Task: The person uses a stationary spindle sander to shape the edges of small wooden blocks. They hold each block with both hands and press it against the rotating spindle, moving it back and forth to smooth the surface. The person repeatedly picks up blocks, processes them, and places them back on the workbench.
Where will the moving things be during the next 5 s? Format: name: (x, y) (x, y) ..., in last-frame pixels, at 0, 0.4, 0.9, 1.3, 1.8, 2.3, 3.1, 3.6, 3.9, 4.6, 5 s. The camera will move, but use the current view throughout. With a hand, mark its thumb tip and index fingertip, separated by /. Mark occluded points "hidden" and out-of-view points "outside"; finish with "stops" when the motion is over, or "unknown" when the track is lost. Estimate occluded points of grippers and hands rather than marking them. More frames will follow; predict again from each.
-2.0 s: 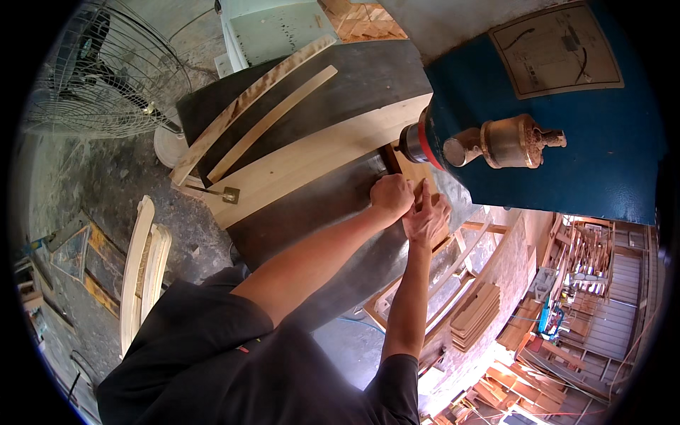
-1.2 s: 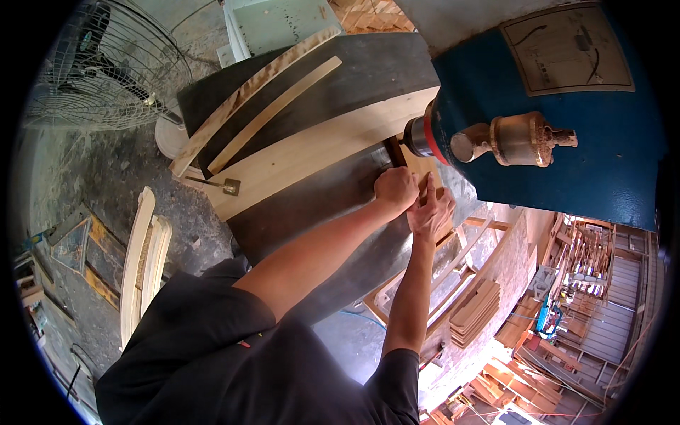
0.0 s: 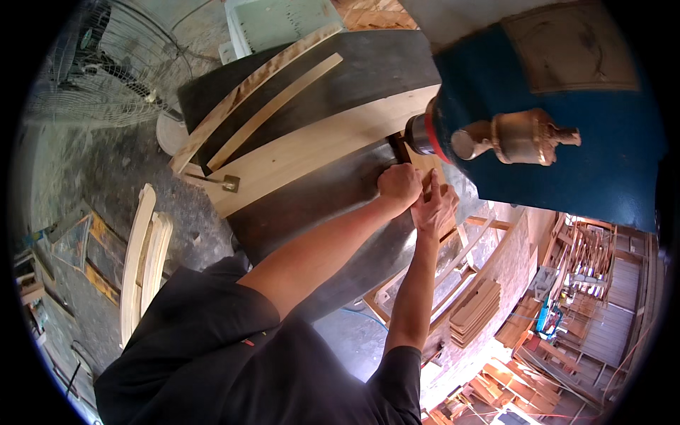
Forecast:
rectangular grooved wooden block: (430, 180) (438, 194) (378, 245) (386, 244) (376, 215) (379, 216) stops
short thin wooden strip: (272, 107) (272, 107) (272, 107) (272, 107) (272, 107) (261, 95) (276, 100) (281, 102) stops
long curved wooden strip: (246, 88) (246, 88) (246, 88) (246, 88) (246, 88) (246, 88) (246, 88) (265, 72) (256, 79) stops
left hand: (417, 174)/(409, 180) (390, 223)/(383, 229) (313, 266)/(311, 263) (298, 261)/(297, 259) (254, 183)/(250, 181) (256, 106)/(251, 102) (274, 103)/(263, 101) (273, 86)/(259, 77) (269, 85)/(258, 73) (268, 81)/(258, 77) (265, 81)/(262, 80)
right hand: (417, 189)/(433, 171) (423, 198)/(443, 184) (370, 271)/(387, 256) (370, 256)/(396, 234) (381, 235)/(400, 209) (371, 240)/(384, 210) stops

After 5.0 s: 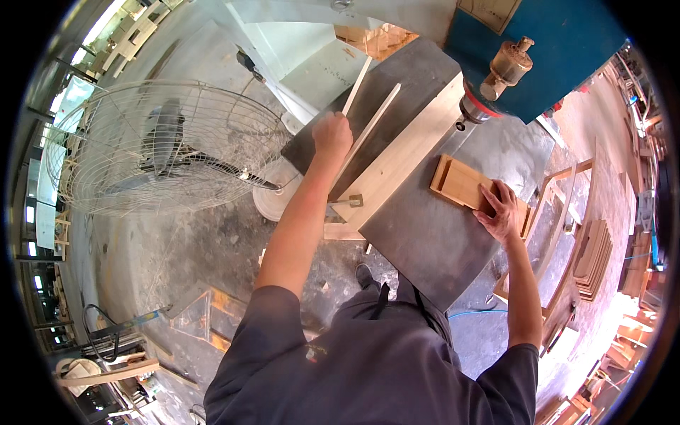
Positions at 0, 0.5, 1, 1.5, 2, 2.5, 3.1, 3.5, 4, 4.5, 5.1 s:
rectangular grooved wooden block: (480, 194) (479, 190) (479, 193) (480, 201) (475, 187) (478, 180) (483, 171) (482, 169) (482, 168) (486, 167) (487, 165)
short thin wooden strip: (362, 135) (362, 135) (364, 129) (411, 190) (418, 179) (418, 171) (426, 163) (424, 150) (416, 143) stops
left hand: (342, 125)/(340, 126) (343, 122)/(335, 120) (369, 131)/(361, 131) (404, 198)/(404, 197) (415, 178)/(420, 160) (404, 192)/(415, 172) (418, 178)/(426, 158) (426, 171)/(431, 153) (469, 165)/(470, 183) (470, 163)/(467, 177) (475, 166)/(468, 177)
right hand: (478, 215)/(482, 185) (480, 214)/(483, 184) (479, 215)/(483, 186) (475, 219)/(483, 196) (469, 204)/(475, 181) (469, 193)/(474, 171) (475, 186)/(479, 163) (477, 185)/(479, 163) (477, 184)/(478, 160) (480, 181)/(481, 157) (482, 178)/(482, 155)

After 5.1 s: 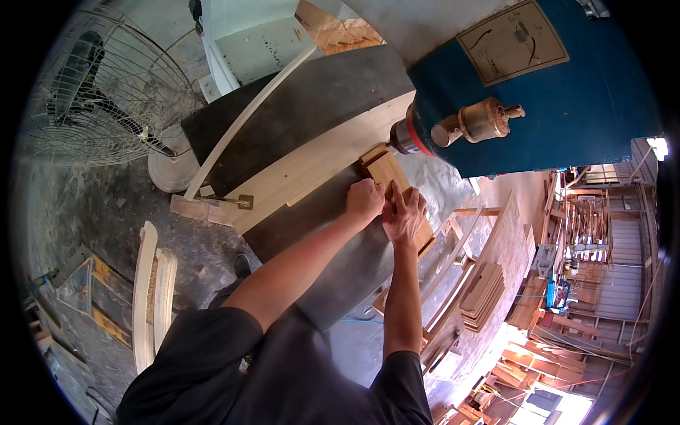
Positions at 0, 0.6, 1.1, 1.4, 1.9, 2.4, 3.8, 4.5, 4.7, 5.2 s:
rectangular grooved wooden block: (396, 191) (401, 186) (405, 181) (408, 177) (412, 173) (412, 170) (383, 202) (390, 194) (391, 192) (394, 191)
short thin wooden strip: (337, 170) (337, 170) (337, 170) (337, 170) (337, 170) (337, 170) (346, 177) (359, 161) stops
left hand: (382, 189)/(372, 197) (384, 185)/(377, 192) (392, 178)/(383, 186) (397, 177)/(388, 183) (402, 171)/(395, 180) (404, 169)/(395, 178) (330, 172)/(338, 163) (374, 188)/(366, 197) (376, 187)/(367, 196) (378, 184)/(369, 192)
right hand: (387, 203)/(395, 181) (390, 199)/(398, 179) (397, 195)/(403, 174) (399, 193)/(406, 172) (404, 189)/(411, 169) (406, 186)/(412, 167) (371, 211)/(383, 190) (378, 207)/(389, 186) stops

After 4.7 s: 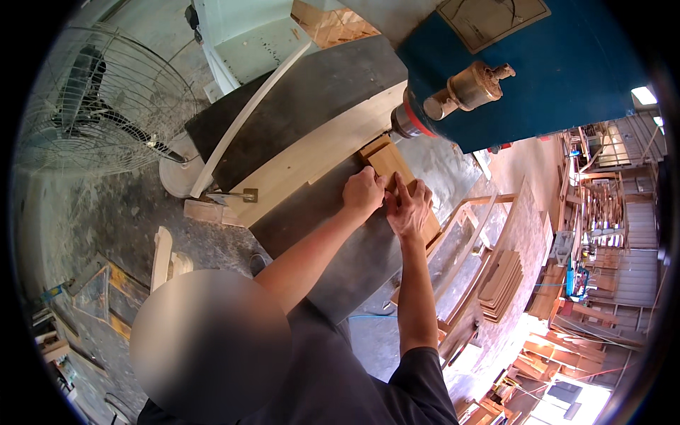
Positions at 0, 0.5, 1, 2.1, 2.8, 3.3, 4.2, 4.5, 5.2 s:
rectangular grooved wooden block: (398, 181) (402, 179) (404, 176) (413, 172) (420, 168) (413, 222) (385, 245) (384, 244) (389, 229)
left hand: (383, 175)/(375, 185) (385, 173)/(377, 182) (389, 172)/(380, 177) (397, 165)/(387, 171) (407, 161)/(394, 166) (349, 241)/(352, 232) (339, 170)/(331, 158) (335, 158)/(343, 144) (286, 187)/(285, 185)
right hand: (388, 196)/(398, 173) (390, 193)/(399, 172) (394, 191)/(403, 169) (402, 184)/(411, 165) (411, 179)/(420, 161) (405, 235)/(414, 214) (370, 259)/(379, 236) (370, 260)/(379, 237) (376, 226)/(399, 208)

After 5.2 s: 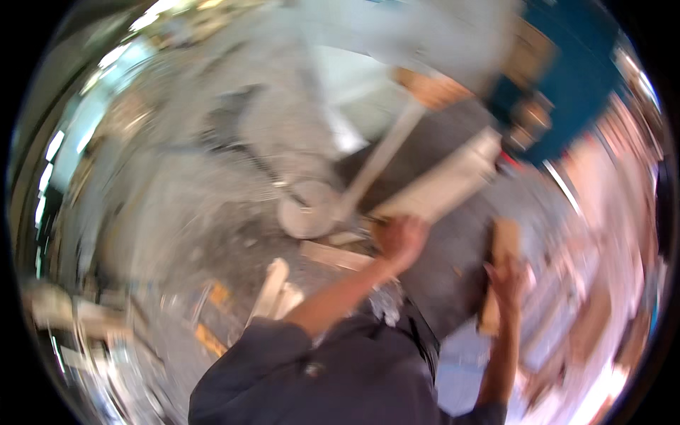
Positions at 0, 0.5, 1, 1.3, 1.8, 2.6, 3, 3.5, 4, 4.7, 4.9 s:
rectangular grooved wooden block: (501, 274) (501, 290) (482, 285) (479, 279) (478, 280) (501, 275) stops
short thin wooden strip: hidden hidden (399, 245) (392, 205) (427, 175) stops
long curved wooden strip: (379, 159) (379, 159) (379, 159) (379, 159) (387, 176) (418, 203) (432, 234) (449, 226) (454, 222) stops
left hand: (422, 229)/(422, 227) (406, 261)/(412, 246) (333, 273)/(336, 264) (330, 253)/(331, 245) (393, 190)/(390, 187) (377, 250)/(378, 240) (398, 264)/(408, 248) (419, 248)/(429, 231) (429, 244)/(440, 226) (433, 240)/(443, 224) (434, 239)/(446, 223)
right hand: (491, 271)/(510, 255) (513, 285)/(503, 260) (492, 298)/(488, 259) (483, 304)/(491, 254) (480, 304)/(493, 256) (470, 274)/(479, 260) (428, 233)/(451, 223) (454, 217)/(460, 213) (463, 212)/(474, 206) (466, 212)/(478, 205) (467, 210)/(479, 204)

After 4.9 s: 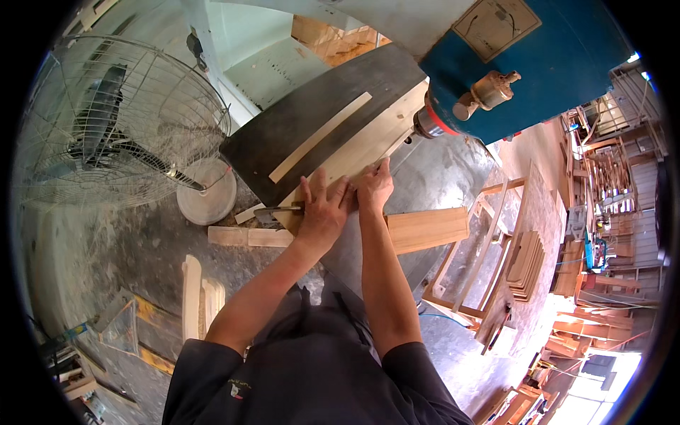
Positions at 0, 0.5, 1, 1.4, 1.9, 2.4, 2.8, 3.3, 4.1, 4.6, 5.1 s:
rectangular grooved wooden block: (423, 231) (423, 231) (423, 231) (418, 231) (435, 218) (413, 199) (415, 197) (419, 189) (424, 178) stops
long curved wooden strip: (359, 181) (363, 177) (378, 168) (370, 174) (369, 176) (368, 176) (373, 176) (372, 167) stops
left hand: (341, 205)/(350, 185) (341, 201)/(352, 179) (347, 188)/(360, 167) (353, 179)/(363, 162) (356, 178)/(365, 162) (356, 178)/(364, 162) (363, 180)/(367, 165) (405, 188)/(401, 203) (411, 177)/(410, 195) stops
right hand: (370, 165)/(383, 156) (373, 159)/(376, 161) (372, 176)/(373, 170) (420, 255)/(411, 220) (428, 234)/(437, 212) (408, 212)/(413, 190) (405, 207)/(412, 186) (410, 201)/(417, 181) (416, 191)/(423, 172) stops

